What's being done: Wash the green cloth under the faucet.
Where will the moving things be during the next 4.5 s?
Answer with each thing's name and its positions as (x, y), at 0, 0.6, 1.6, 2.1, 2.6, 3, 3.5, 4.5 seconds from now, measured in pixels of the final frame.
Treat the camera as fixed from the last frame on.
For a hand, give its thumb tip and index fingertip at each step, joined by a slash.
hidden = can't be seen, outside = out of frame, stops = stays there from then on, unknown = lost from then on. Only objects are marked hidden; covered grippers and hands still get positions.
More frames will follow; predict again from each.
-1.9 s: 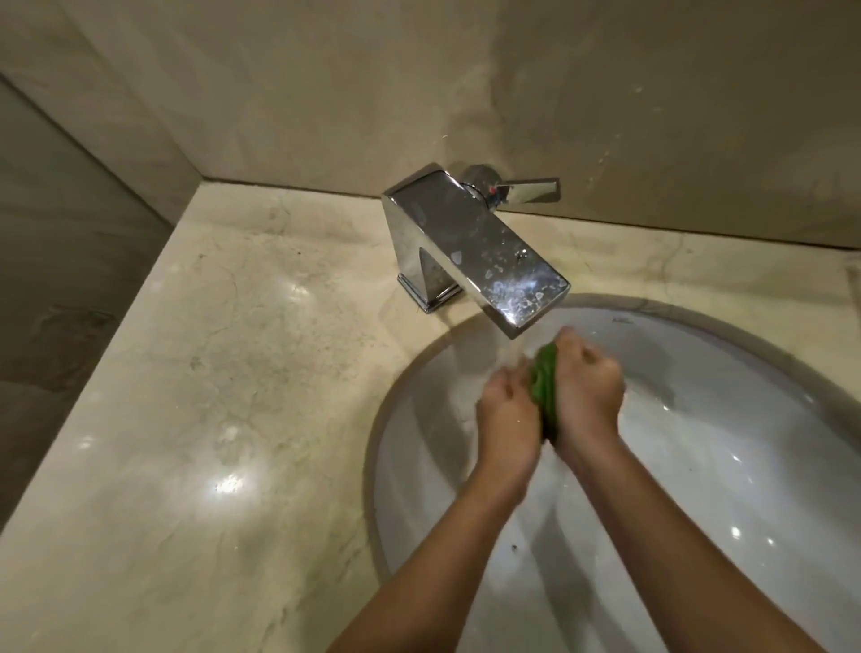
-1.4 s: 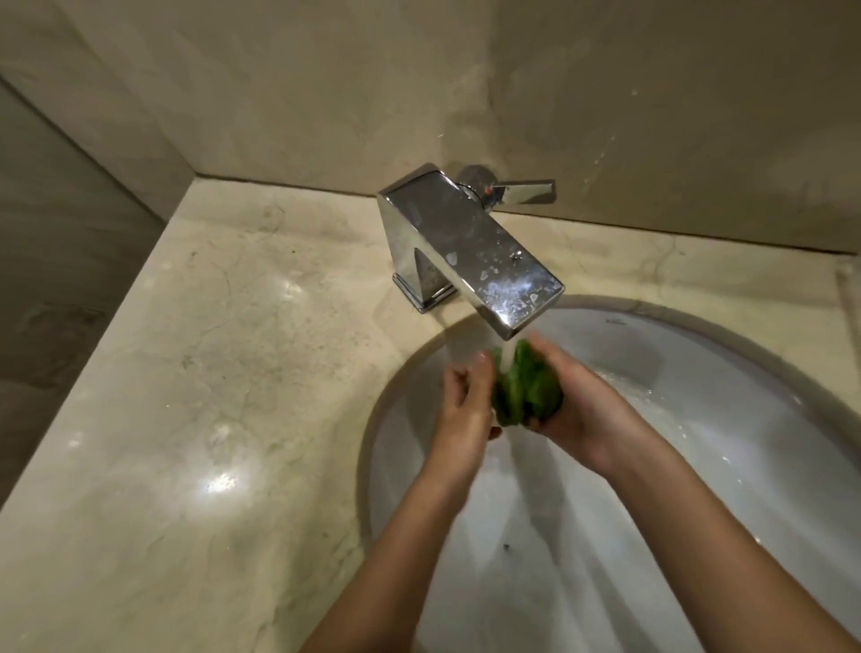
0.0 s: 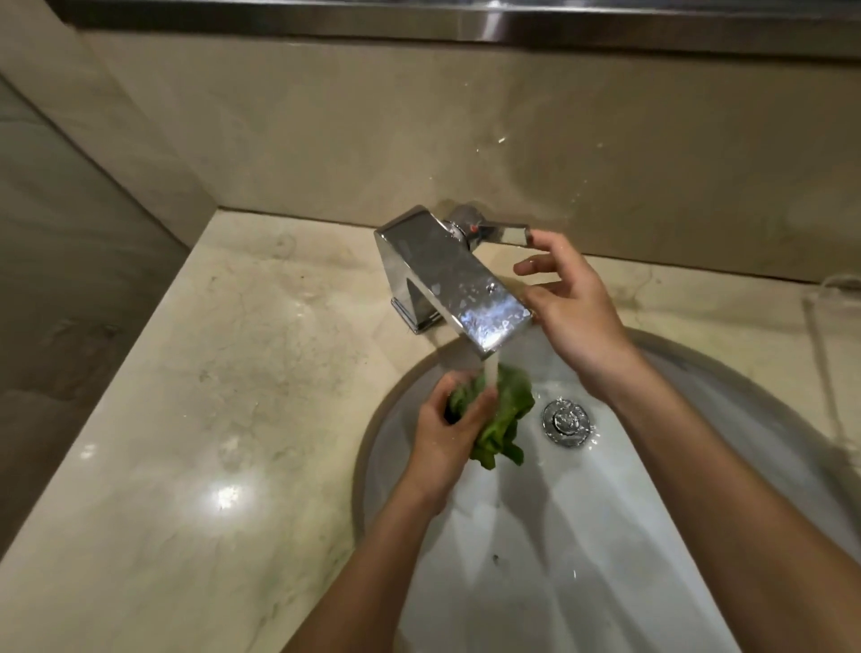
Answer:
light green cloth: (496, 415) (525, 443) (589, 476) (617, 504) (598, 478) (629, 488) (588, 487) (595, 486)
left hand: (496, 388)/(487, 388) (526, 424)/(517, 415) (557, 465)/(573, 434) (596, 546)/(583, 518) (608, 530)/(567, 505) (582, 475)/(566, 471) (565, 472)/(553, 470) (555, 473)/(559, 452)
right hand: (522, 283)/(513, 233) (547, 427)/(534, 408) (678, 427)/(623, 456) (612, 552)/(591, 514) (599, 450)/(607, 456) (703, 426)/(640, 465) (589, 551)/(601, 537) (599, 565)/(584, 489)

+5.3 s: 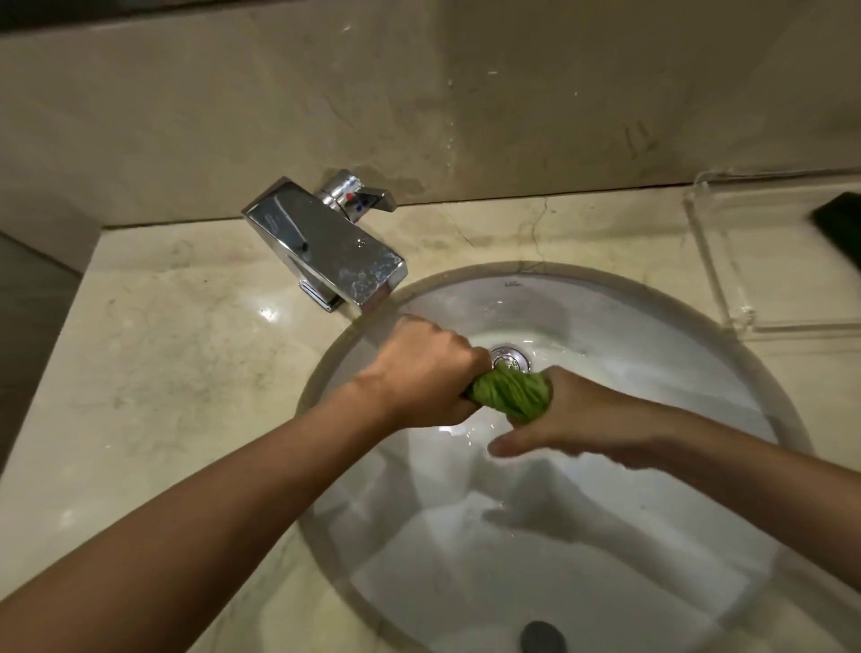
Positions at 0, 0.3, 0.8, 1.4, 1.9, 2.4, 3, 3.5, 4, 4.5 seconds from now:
light green cloth: (511, 392) (519, 382) (516, 372) (510, 384) (510, 422) (530, 428) (518, 432) (521, 435) (530, 450) (529, 414)
left hand: (483, 373)/(464, 375) (538, 445)/(496, 430) (520, 401)/(494, 412) (549, 438)/(501, 357) (496, 452)/(511, 379) (490, 432)/(517, 384) (507, 431)/(496, 403) (521, 466)/(507, 433) (472, 404)/(507, 367) (518, 441)/(491, 389)
right hand: (492, 453)/(530, 420) (523, 336)/(532, 351) (520, 380)/(525, 362) (515, 398)/(536, 382) (509, 408)/(515, 392) (554, 405)/(524, 437) (516, 442)/(553, 437) (544, 426)/(545, 421) (555, 389)/(478, 459) (522, 469)/(537, 451)

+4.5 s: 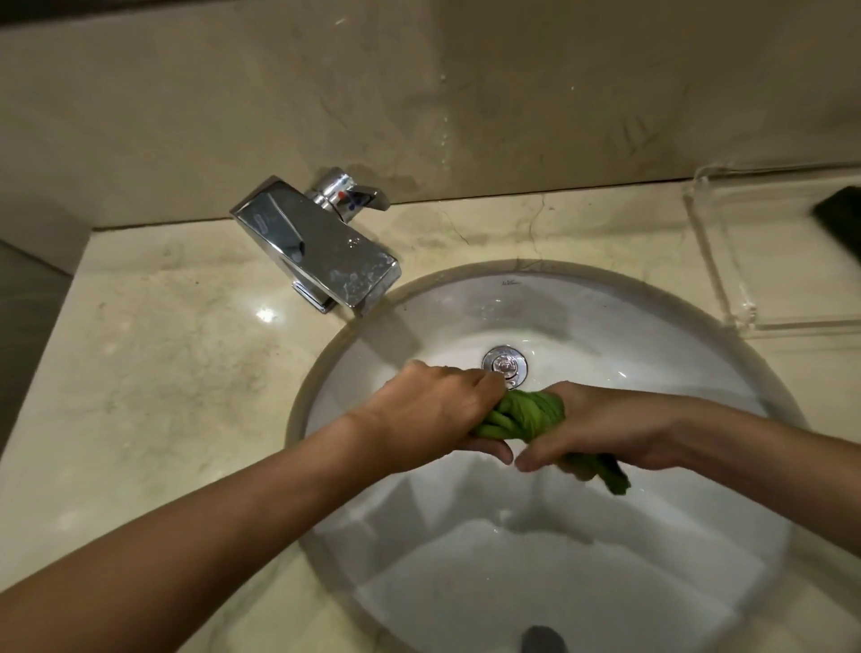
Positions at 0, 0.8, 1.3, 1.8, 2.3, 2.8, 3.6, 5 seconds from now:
light green cloth: (527, 416) (512, 401) (540, 403) (512, 407) (521, 397) (502, 373) (517, 358) (643, 368)
left hand: (517, 444)/(489, 390) (540, 415)/(503, 446) (492, 400)/(489, 369) (504, 402)/(478, 409) (529, 461)/(497, 422) (497, 413)/(478, 416) (516, 386)/(507, 352) (633, 350)/(600, 334)
right hand: (521, 472)/(537, 453) (529, 366)/(534, 377) (539, 348)/(494, 390) (519, 431)/(544, 421) (520, 347)/(533, 367) (506, 392)/(528, 370) (553, 328)/(531, 298) (668, 293)/(648, 296)

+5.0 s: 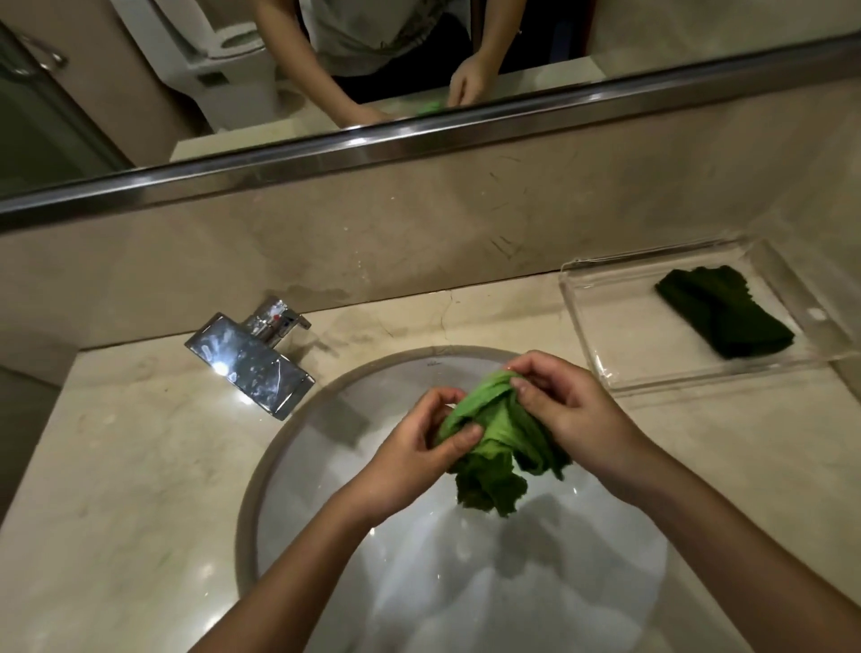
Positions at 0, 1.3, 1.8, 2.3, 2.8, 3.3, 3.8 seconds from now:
light green cloth: (500, 439) (470, 443) (486, 446) (476, 393) (484, 428) (572, 376) (639, 336)
left hand: (490, 426)/(478, 411) (423, 437)/(431, 415) (429, 415)/(417, 418) (473, 401)/(491, 382) (471, 442)/(465, 430) (484, 403)/(470, 371) (552, 319)/(548, 279)
right hand: (508, 381)/(493, 385) (508, 442)/(493, 412) (515, 377)/(514, 383) (482, 390)/(473, 372) (502, 378)/(484, 362) (594, 351)/(586, 305) (638, 299)/(637, 271)

